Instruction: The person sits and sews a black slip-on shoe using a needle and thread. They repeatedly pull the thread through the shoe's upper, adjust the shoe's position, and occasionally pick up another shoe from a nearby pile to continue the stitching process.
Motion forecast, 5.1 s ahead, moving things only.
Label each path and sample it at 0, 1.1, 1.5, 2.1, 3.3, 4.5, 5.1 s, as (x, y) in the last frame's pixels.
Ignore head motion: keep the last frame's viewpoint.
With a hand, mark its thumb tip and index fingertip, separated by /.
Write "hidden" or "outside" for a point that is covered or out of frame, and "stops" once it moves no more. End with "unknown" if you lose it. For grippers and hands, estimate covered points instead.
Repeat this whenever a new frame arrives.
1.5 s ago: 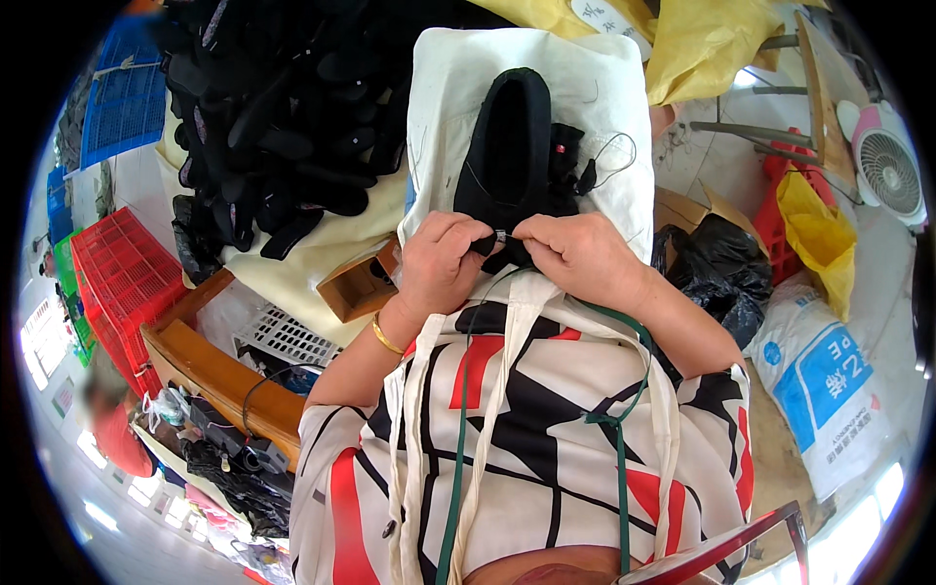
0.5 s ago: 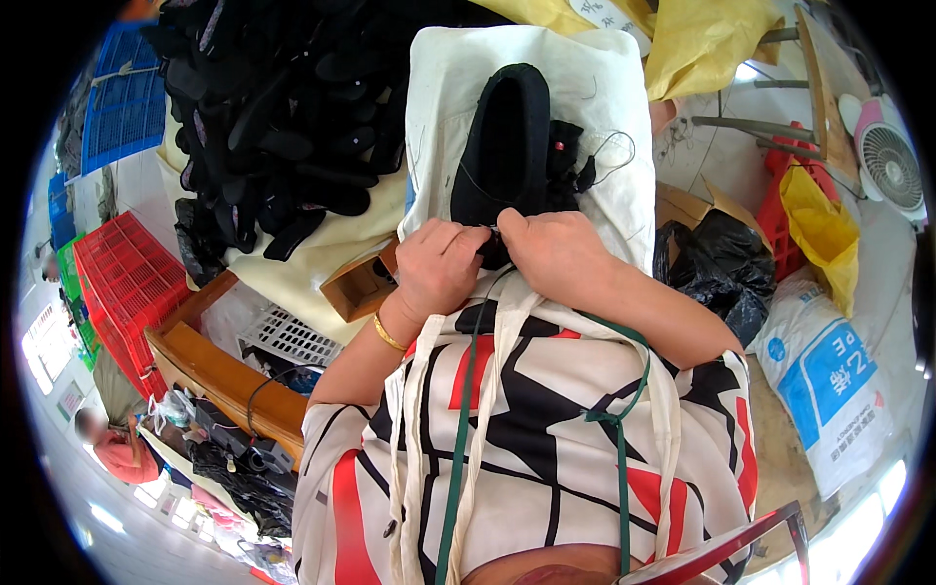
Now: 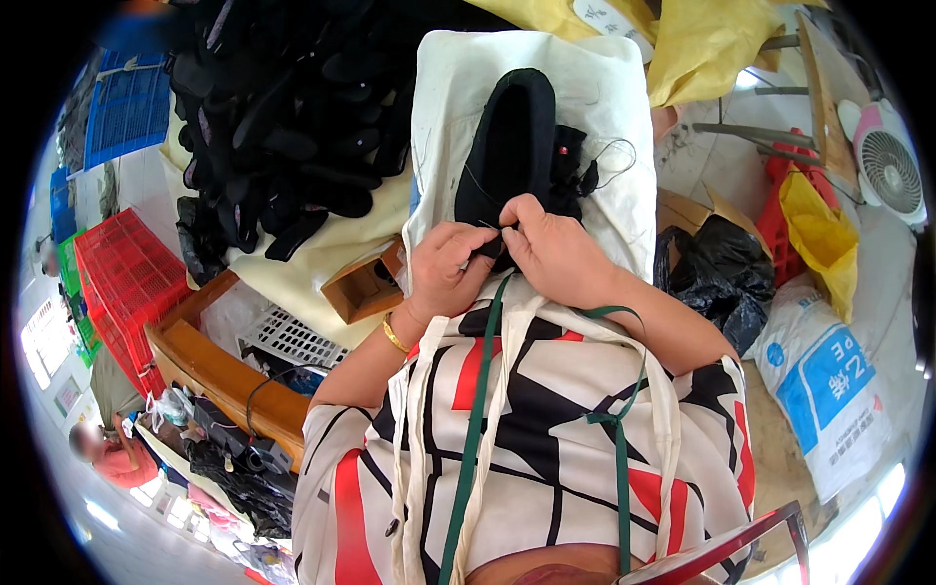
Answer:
black slip-on shoe: (506, 164) (510, 163) (512, 162) (501, 166) (503, 165) (494, 175) (471, 105)
sewing needle with black thread: (494, 227) hidden hidden (507, 202) (540, 153) (512, 131) (735, 171)
left hand: (487, 253)/(491, 235) (486, 247)/(495, 230) (481, 247)/(495, 231) (491, 259)/(492, 242) (492, 250)/(491, 236) (482, 255)/(476, 235) (424, 25)/(432, 16)
right hand: (511, 233)/(515, 223) (666, 42)/(640, 60) unknown

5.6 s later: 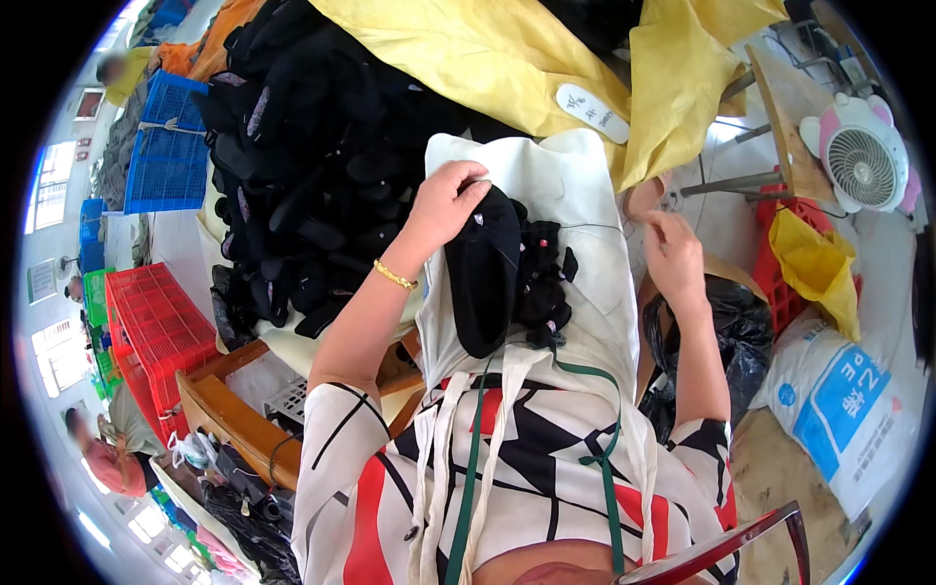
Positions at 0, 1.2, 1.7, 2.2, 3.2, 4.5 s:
sewing needle with black thread: (635, 219) (497, 227) (511, 231) (526, 237) (543, 268) (489, 248)
left hand: (485, 184)/(482, 176) (467, 245)/(464, 235) (474, 230)/(461, 227) (469, 226)/(458, 230) (505, 233)/(476, 225) (474, 232)/(468, 234)
right hand: (651, 230)/(649, 220) (492, 255)/(494, 237) (523, 257)/(546, 260) (561, 207)/(558, 240) (555, 279)/(551, 283) (505, 265)/(505, 264)

